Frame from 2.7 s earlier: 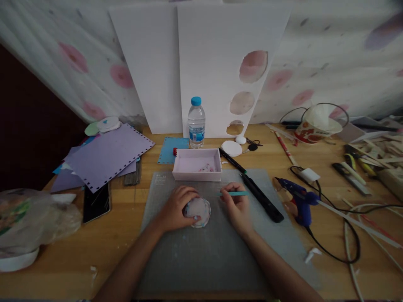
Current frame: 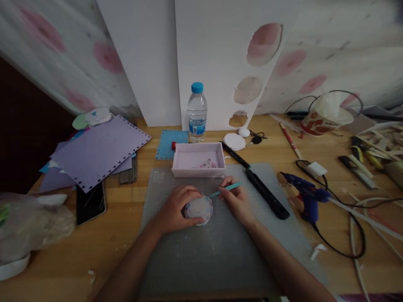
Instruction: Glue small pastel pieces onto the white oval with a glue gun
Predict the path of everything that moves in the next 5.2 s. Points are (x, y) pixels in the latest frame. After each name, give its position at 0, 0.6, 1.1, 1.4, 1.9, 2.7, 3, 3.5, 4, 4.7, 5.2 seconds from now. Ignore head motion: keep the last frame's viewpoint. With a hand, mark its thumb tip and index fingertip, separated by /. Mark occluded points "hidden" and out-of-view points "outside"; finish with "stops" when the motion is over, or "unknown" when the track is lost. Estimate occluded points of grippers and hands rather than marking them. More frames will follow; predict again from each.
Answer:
teal tweezers: (224, 190) (224, 191) (226, 190) (225, 190) (224, 191) (240, 193) (214, 219) (210, 217) (214, 215) (224, 201) (220, 202)
left hand: (204, 221)/(203, 199) (204, 222)/(203, 199) (204, 222)/(203, 199) (204, 223)/(203, 199) (204, 223)/(203, 199) (196, 237)/(197, 188) (199, 231)/(202, 194) (199, 224)/(199, 196) (199, 227)/(197, 193) (197, 217)/(194, 196) (197, 215)/(193, 196)
right hand: (220, 187)/(222, 187) (218, 189)/(221, 188) (220, 187)/(223, 187) (219, 188)/(222, 187) (218, 188)/(221, 187) (230, 194)/(227, 192) (201, 223)/(201, 221) (202, 220)/(199, 220) (205, 216)/(200, 216) (217, 199)/(214, 197) (214, 202)/(210, 200)

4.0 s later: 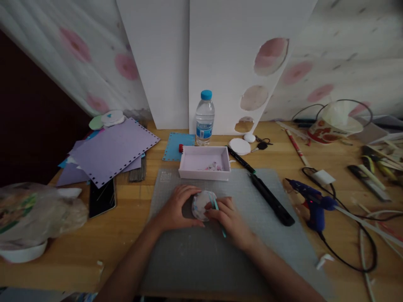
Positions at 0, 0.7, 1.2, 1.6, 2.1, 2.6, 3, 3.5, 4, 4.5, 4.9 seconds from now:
teal tweezers: (219, 216) (228, 203) (225, 203) (213, 218) (215, 218) (214, 217) (215, 220) hidden hidden hidden hidden
left hand: (203, 226)/(203, 193) (202, 217)/(200, 196) (201, 214)/(198, 196) (202, 212)/(199, 196) (202, 214)/(199, 196) (202, 215)/(200, 197) (203, 217)/(201, 198) (202, 215)/(201, 193) stops
right hand: (210, 216)/(205, 215) (221, 200)/(218, 198) (218, 203)/(215, 201) (208, 218)/(201, 216) (208, 219)/(202, 218) (209, 218)/(201, 217) (209, 222)/(203, 221) (213, 221)/(215, 200) (208, 217)/(212, 197) stops

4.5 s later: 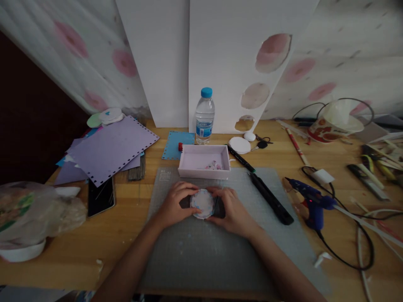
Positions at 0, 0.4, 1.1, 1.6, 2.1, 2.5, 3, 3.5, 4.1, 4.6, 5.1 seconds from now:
teal tweezers: hidden hidden hidden hidden (247, 198) (255, 201) (222, 187) (197, 176) (204, 171) (231, 192) (216, 193)
left hand: (201, 211)/(200, 194) (200, 211)/(199, 194) (200, 209)/(199, 194) (200, 210)/(199, 190) (186, 187)/(183, 169) (183, 188)/(183, 183) (182, 189)/(183, 185) (182, 189)/(184, 186) (182, 190)/(185, 181) (183, 189)/(187, 181) (192, 193)/(191, 188)
right hand: (208, 218)/(212, 198) (208, 218)/(212, 198) (208, 219)/(211, 199) (216, 215)/(216, 196) (241, 214)/(243, 193) (257, 194)/(249, 197) (221, 186)/(221, 181) (191, 178)/(191, 178) (195, 170)/(196, 170) (216, 188)/(216, 188) (204, 192)/(205, 190)

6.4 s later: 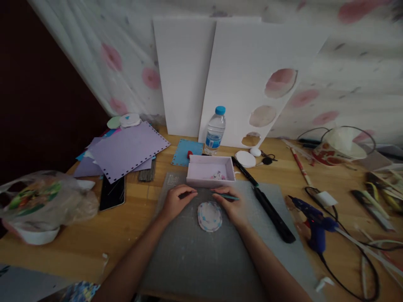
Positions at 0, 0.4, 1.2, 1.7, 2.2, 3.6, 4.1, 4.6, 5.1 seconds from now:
teal tweezers: (225, 195) (224, 198) (222, 199) (222, 199) (231, 197) (159, 227) (159, 234) (182, 216) (191, 218)
blue glue gun: (314, 220) (314, 220) (314, 220) (314, 220) (314, 220) hidden (323, 219) (328, 211) (240, 202)
tiny pastel piece: hidden hidden (200, 201) (202, 199) hidden (167, 195) (169, 200) (192, 191) (204, 199)
left hand: (196, 193)/(197, 193) (195, 193)/(196, 193) (199, 198)/(198, 199) (200, 200)/(199, 200) (197, 195)/(191, 203) (168, 207)/(162, 226) (169, 212)/(163, 233) (191, 200)/(186, 216) (200, 207)/(192, 219)

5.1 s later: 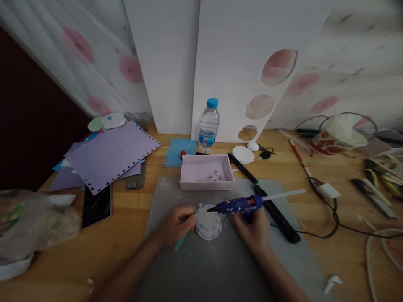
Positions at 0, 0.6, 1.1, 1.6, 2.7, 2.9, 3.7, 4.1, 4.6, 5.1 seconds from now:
teal tweezers: (187, 230) (187, 229) (187, 230) (188, 230) (188, 230) (189, 230) (189, 230) (187, 229) (188, 231) (186, 240)
blue glue gun: (241, 206) (237, 203) (236, 204) (235, 204) (235, 204) (235, 204) (236, 204) (251, 207) (337, 214) (320, 218)
left hand: (197, 216)/(189, 230) (198, 216)/(190, 232) (198, 217)/(190, 232) (198, 217)/(190, 232) (199, 218)/(190, 230) (199, 218)/(189, 230) (199, 218)/(189, 231) (198, 216)/(189, 230) (198, 218)/(190, 231) (194, 220)/(190, 239)
right hand: (235, 208)/(242, 206) (235, 207)/(240, 204) (234, 208)/(239, 205) (233, 208)/(239, 205) (234, 209)/(238, 206) (235, 209)/(239, 206) (236, 210)/(239, 207) (241, 208)/(251, 207) (319, 215)/(336, 217) (306, 233)/(328, 232)

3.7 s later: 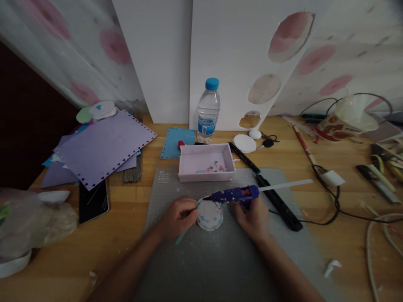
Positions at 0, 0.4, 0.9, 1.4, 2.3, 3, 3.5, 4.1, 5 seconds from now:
teal tweezers: (188, 223) (187, 222) (188, 224) (186, 235) (229, 233) (232, 216) (231, 214) stops
blue glue gun: (237, 195) (253, 199) (343, 202) (324, 206) stops
tiny pastel piece: (201, 200) (200, 198) (201, 199) (195, 200) (213, 204) (207, 206) stops
left hand: (198, 210)/(189, 224) (198, 209)/(189, 223) (198, 211)/(190, 224) (194, 215)/(190, 234) (209, 209)/(206, 234) (212, 223)/(215, 201) stops
right hand: (237, 200)/(240, 197) (243, 199)/(253, 197) (323, 203)/(340, 204) (307, 220)/(329, 219) (221, 226)/(226, 241) (225, 207)/(230, 213) (223, 205)/(229, 211) stops

